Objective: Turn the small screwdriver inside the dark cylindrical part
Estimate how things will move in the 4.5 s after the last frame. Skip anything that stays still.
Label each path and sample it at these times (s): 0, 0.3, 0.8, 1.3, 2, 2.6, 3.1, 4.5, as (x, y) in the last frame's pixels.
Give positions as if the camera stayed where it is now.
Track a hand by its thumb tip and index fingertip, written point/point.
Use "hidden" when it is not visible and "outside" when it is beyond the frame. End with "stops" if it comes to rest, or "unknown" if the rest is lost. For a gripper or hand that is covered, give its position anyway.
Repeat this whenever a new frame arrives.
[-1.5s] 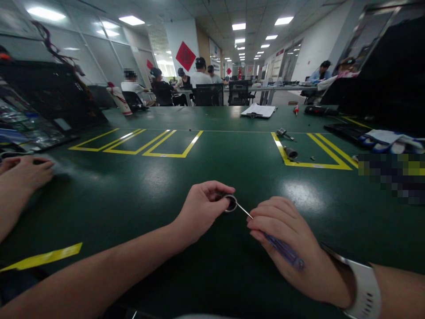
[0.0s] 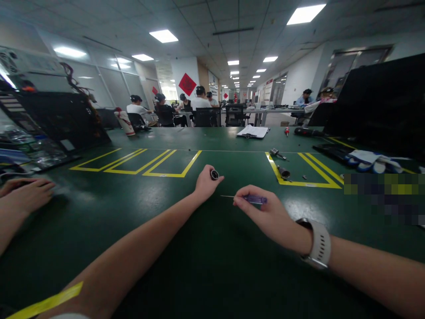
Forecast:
small purple-handled screwdriver: (246, 199) (247, 186) (248, 193) (241, 186) (242, 188) stops
dark cylindrical part with metal rim: (214, 175) (218, 180) (222, 183) (220, 184) (222, 184) stops
left hand: (222, 177)/(215, 173) (228, 182)/(220, 183) (229, 186)/(224, 187) stops
right hand: (237, 201)/(234, 203) (242, 179)/(239, 187) (239, 190)/(237, 193) (241, 185)/(238, 188) (244, 185)/(242, 188) stops

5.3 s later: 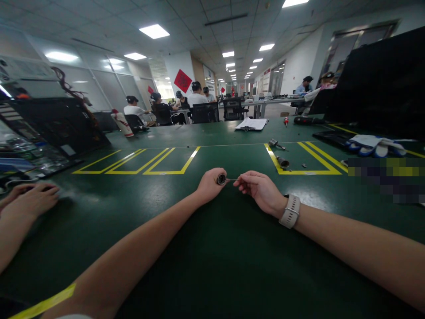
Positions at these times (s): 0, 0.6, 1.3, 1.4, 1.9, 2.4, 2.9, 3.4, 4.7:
small purple-handled screwdriver: (239, 181) (241, 182) (244, 183) (244, 183) (249, 183) (249, 187) (251, 186) (253, 183) (246, 186)
dark cylindrical part with metal rim: (221, 179) (224, 182) (224, 182) (224, 182) (224, 182) (225, 183) (227, 188) (223, 180) (224, 182)
left hand: (228, 180)/(224, 182) (229, 183)/(226, 184) (230, 185)/(226, 185) (230, 185)/(226, 185) (230, 185)/(227, 185) (231, 186)/(227, 185) (235, 191)/(231, 190) (232, 184)/(226, 184) (229, 184)/(226, 185)
right hand: (241, 177)/(241, 179) (241, 178)/(242, 181) (244, 178)/(246, 182) (245, 178)/(247, 182) (247, 175)/(249, 183) (245, 178)/(248, 187) (246, 177)/(248, 187) (247, 175)/(248, 184) (237, 184)/(239, 191)

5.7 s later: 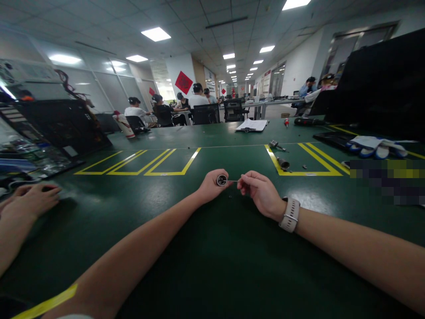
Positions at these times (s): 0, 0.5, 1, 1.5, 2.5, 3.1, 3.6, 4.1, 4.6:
right hand: (242, 176)/(244, 183) (241, 177)/(244, 182) (238, 180)/(239, 185) (241, 176)/(243, 181) (240, 179)/(241, 185) (234, 190)/(235, 194) (236, 185)/(238, 192) (240, 178)/(242, 184) (242, 176)/(245, 181)

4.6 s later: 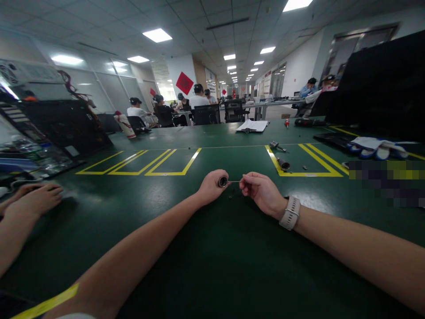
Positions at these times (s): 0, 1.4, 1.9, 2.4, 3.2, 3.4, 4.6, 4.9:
left hand: (231, 183)/(225, 185) (229, 184)/(225, 184) (230, 184)/(225, 184) (232, 190)/(232, 188) (241, 197)/(241, 193) (239, 194)/(239, 193) (214, 177)/(210, 180) (214, 179)/(210, 182)
right hand: (243, 176)/(245, 181) (246, 178)/(250, 184) (248, 174)/(251, 181) (242, 176)/(240, 174) (241, 178)/(238, 177) stops

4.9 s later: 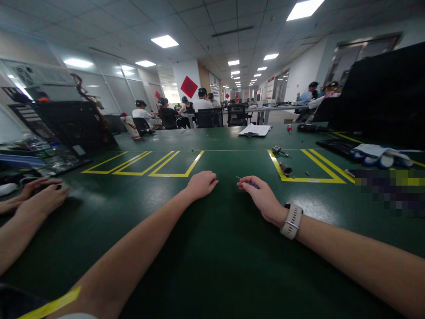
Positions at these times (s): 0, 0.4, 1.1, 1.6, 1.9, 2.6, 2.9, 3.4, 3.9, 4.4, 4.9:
small purple-handled screwdriver: (249, 183) (248, 183) (247, 182) (237, 189) (226, 203) (250, 207) (269, 194) (267, 197) (267, 202) (255, 219) (253, 219)
dark cylindrical part with metal rim: hidden hidden (226, 204) (214, 206) (210, 206) (216, 188) (221, 187) (228, 196) stops
left hand: (218, 182)/(214, 184) (226, 188)/(221, 191) (238, 214)/(242, 192) (217, 219)/(225, 200) (211, 217)/(219, 205) (222, 195)/(223, 182) (224, 195)/(224, 180) (232, 206)/(230, 187) (230, 203)/(229, 188) (230, 205)/(230, 191) (230, 205)/(231, 191)
right hand: (242, 183)/(239, 182) (242, 183)/(239, 181) (241, 184)/(238, 183) (231, 193)/(228, 190) (223, 212)/(218, 207) (249, 215)/(239, 210) (267, 181)/(263, 195) (261, 184)/(261, 199) (259, 194)/(260, 208) (248, 224)/(241, 219) (246, 225)/(240, 221)

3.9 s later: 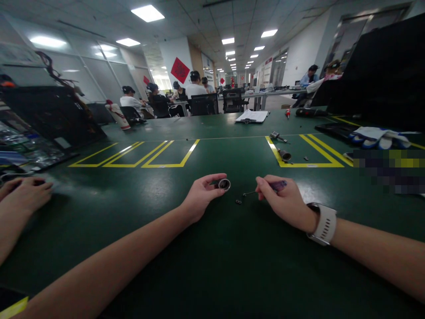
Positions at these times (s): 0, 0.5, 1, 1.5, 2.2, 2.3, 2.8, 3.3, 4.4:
small purple-handled screwdriver: (267, 189) (254, 207) (252, 207) (253, 207) (253, 206) (253, 207) (250, 210) (251, 210) (264, 198)
right hand: (258, 180)/(259, 195) (247, 213)/(239, 208) (245, 214)/(238, 209) (246, 212)/(239, 208) (246, 211)/(239, 207) (246, 211)/(239, 206) (244, 216)/(236, 210) (246, 216)/(238, 213) (255, 191)/(258, 205)

